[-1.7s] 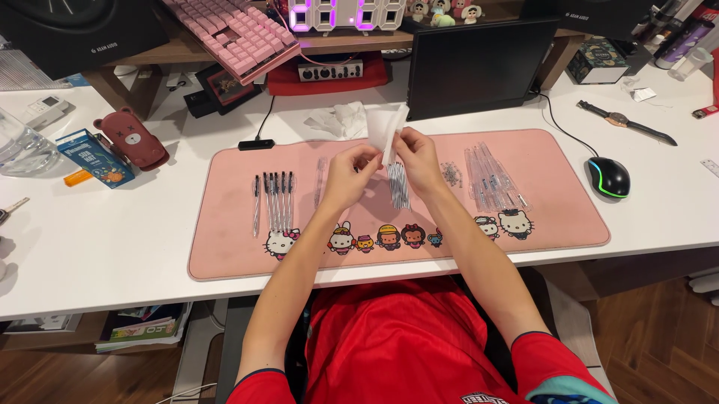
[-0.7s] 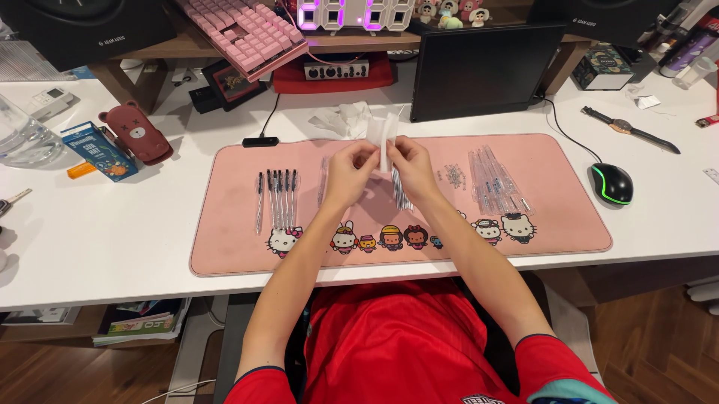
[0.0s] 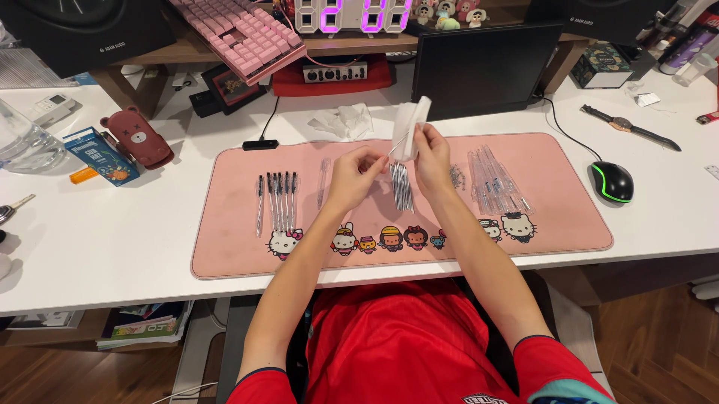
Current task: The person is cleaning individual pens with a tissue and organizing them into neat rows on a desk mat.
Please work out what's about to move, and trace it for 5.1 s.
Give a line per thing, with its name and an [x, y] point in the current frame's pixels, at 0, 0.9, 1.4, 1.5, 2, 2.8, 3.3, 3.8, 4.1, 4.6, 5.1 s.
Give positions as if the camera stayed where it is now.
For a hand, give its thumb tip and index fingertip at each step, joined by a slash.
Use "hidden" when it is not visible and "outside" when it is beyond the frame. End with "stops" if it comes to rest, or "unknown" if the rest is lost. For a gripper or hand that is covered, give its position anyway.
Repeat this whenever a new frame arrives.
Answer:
folded white tissue: [409, 126] [387, 134] [472, 98] [491, 98] [506, 155] [515, 153] stops
thin white pen refill: [395, 147] [398, 142] [399, 139] [394, 136] [357, 113] [404, 130] [423, 131] [421, 131] [422, 130] [415, 134] [381, 158]
clear pen barrel: [324, 180] [324, 180] [324, 180] [324, 180] hidden hidden hidden [363, 171] [368, 180] [369, 181] [369, 173]
left hand: [386, 160]/[388, 161] [385, 157]/[387, 158] [386, 162]/[386, 161] [382, 158]/[382, 159] [352, 140]/[357, 142] [354, 138]/[365, 139] [328, 164]/[317, 164] [372, 164]/[379, 161] [378, 173]/[384, 172] [380, 174]/[386, 174] [377, 166]/[382, 163]
right hand: [415, 128]/[409, 127] [392, 142]/[387, 143] [478, 105]/[476, 103] [498, 102]/[498, 101] [508, 141]/[519, 136] [415, 116]/[408, 115] [440, 110]/[435, 108] [440, 112]/[446, 101] [444, 110]/[452, 102] [431, 115]/[439, 105] [395, 136]/[396, 129]

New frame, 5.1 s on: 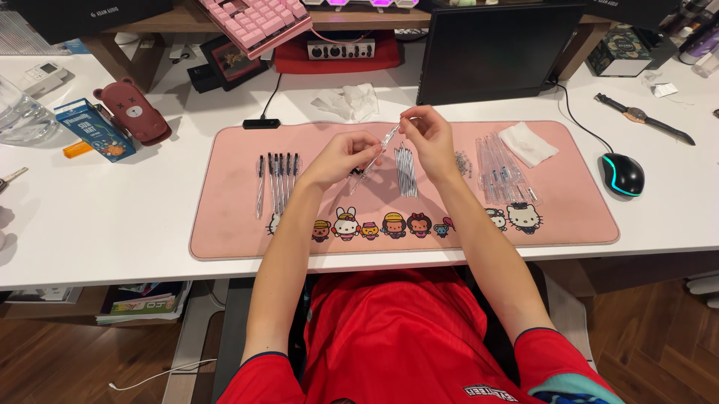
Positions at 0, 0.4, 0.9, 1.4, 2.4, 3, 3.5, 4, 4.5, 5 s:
folded white tissue: [527, 144] [527, 144] [527, 144] [527, 144] [527, 144] [527, 144] [520, 139] [397, 105] [380, 129] [385, 130]
clear pen barrel: [373, 159] [373, 159] [376, 162] [337, 158] [332, 184] hidden hidden hidden hidden hidden
black pen cap: hidden hidden hidden [360, 166] [373, 136] [358, 120] [377, 129] [380, 126] [372, 142] [376, 135]
left hand: [380, 152]/[386, 149] [381, 150]/[385, 148] [382, 149]/[381, 143] [336, 143]/[327, 148] [373, 143]/[373, 141] [357, 131]/[357, 132] [368, 136]/[367, 133] [373, 135]/[371, 131] [379, 143]/[377, 138] [373, 138]/[374, 130]
right hand: [401, 121]/[402, 113] [398, 122]/[394, 121] [392, 128]/[379, 118] [358, 170]/[376, 172] [368, 151]/[380, 157] [426, 136]/[433, 127] [528, 144]/[535, 137] [402, 112]/[398, 102] [384, 131]/[384, 133] [384, 133]/[386, 137]

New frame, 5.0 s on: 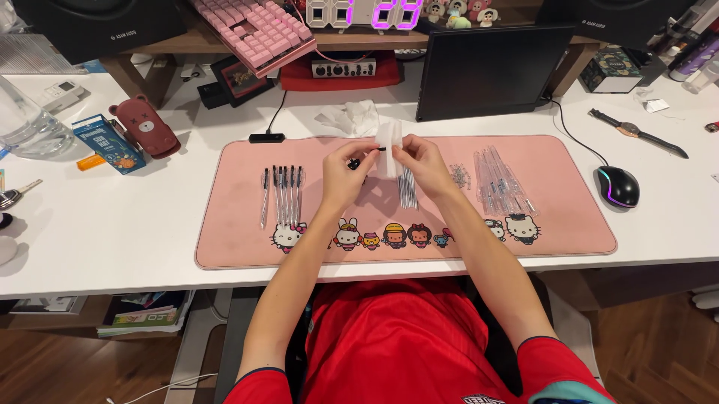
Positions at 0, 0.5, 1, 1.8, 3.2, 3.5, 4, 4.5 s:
folded white tissue: [389, 145] [387, 146] [394, 136] [381, 160] [385, 143] [383, 154] [387, 143] [388, 143]
left hand: [377, 152]/[378, 145] [378, 149]/[377, 141] [366, 142]/[367, 137] [380, 157]/[381, 151] [377, 152]/[369, 136] [378, 154]/[371, 147] [380, 154]/[381, 175] [375, 153]/[379, 174]
right hand: [387, 147]/[389, 152] [389, 147]/[390, 151] [398, 139]/[395, 140] [383, 166]/[383, 168] [391, 147]/[384, 142] [381, 153]/[379, 152] [396, 147]/[394, 150] [396, 146]/[395, 148]

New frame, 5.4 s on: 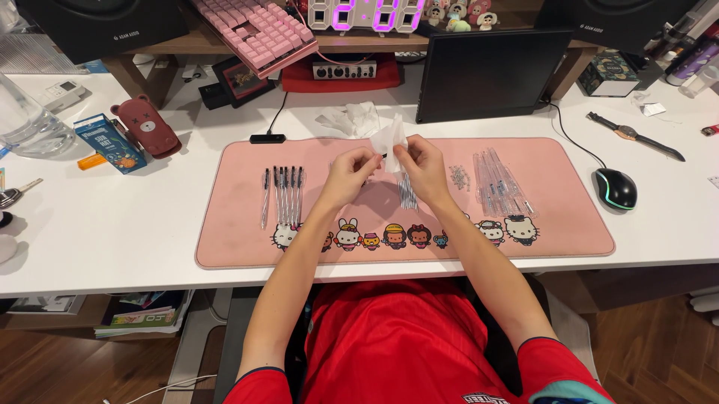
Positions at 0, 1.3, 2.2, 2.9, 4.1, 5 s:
left hand: [381, 155]/[381, 166] [378, 154]/[378, 165] [374, 153]/[378, 167] [375, 153]/[378, 167] [381, 160]/[379, 163] [364, 142]/[368, 143]

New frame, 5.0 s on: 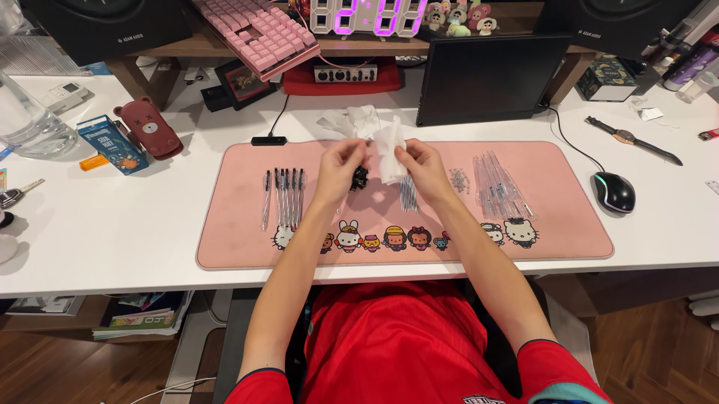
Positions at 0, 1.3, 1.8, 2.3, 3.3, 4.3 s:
left hand: [365, 145]/[369, 146] [379, 158]/[378, 165] [384, 164]/[384, 172] [379, 160]/[378, 164] stops

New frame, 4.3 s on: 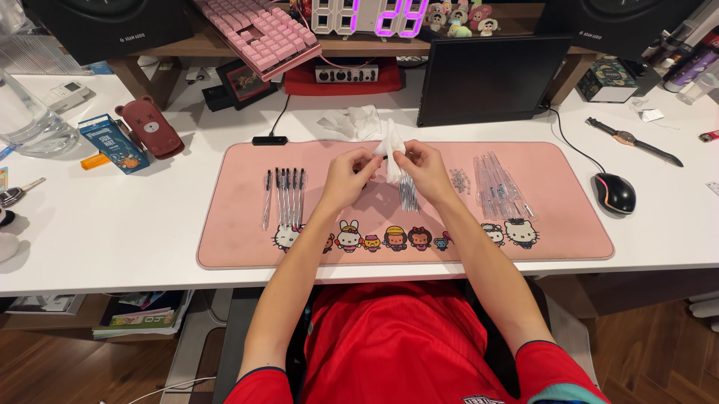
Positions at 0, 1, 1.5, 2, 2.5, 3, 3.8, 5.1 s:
folded white tissue: [391, 151] [391, 150] [406, 137] [541, 96] [454, 117] [398, 145] stops
clear pen barrel: [337, 178] [337, 178] [337, 178] [337, 178] [337, 178] [337, 178] [337, 178] [390, 175]
black pen cap: [384, 158] [383, 158] [387, 150] [376, 145] [375, 145] [371, 146] [399, 136] [409, 137]
left hand: [381, 159]/[380, 166] [381, 159]/[381, 168] [376, 155]/[377, 166] [362, 143]/[368, 165] [361, 142]/[369, 163] [353, 139]/[360, 163] [336, 147]/[333, 159] [396, 171]/[397, 173]
right hand: [392, 153]/[391, 151] [391, 153]/[390, 151] [406, 140]/[403, 143] [548, 101]/[550, 102] [458, 118]/[462, 118] [397, 135]/[397, 130] [398, 136]/[393, 121] [416, 130]/[413, 120]

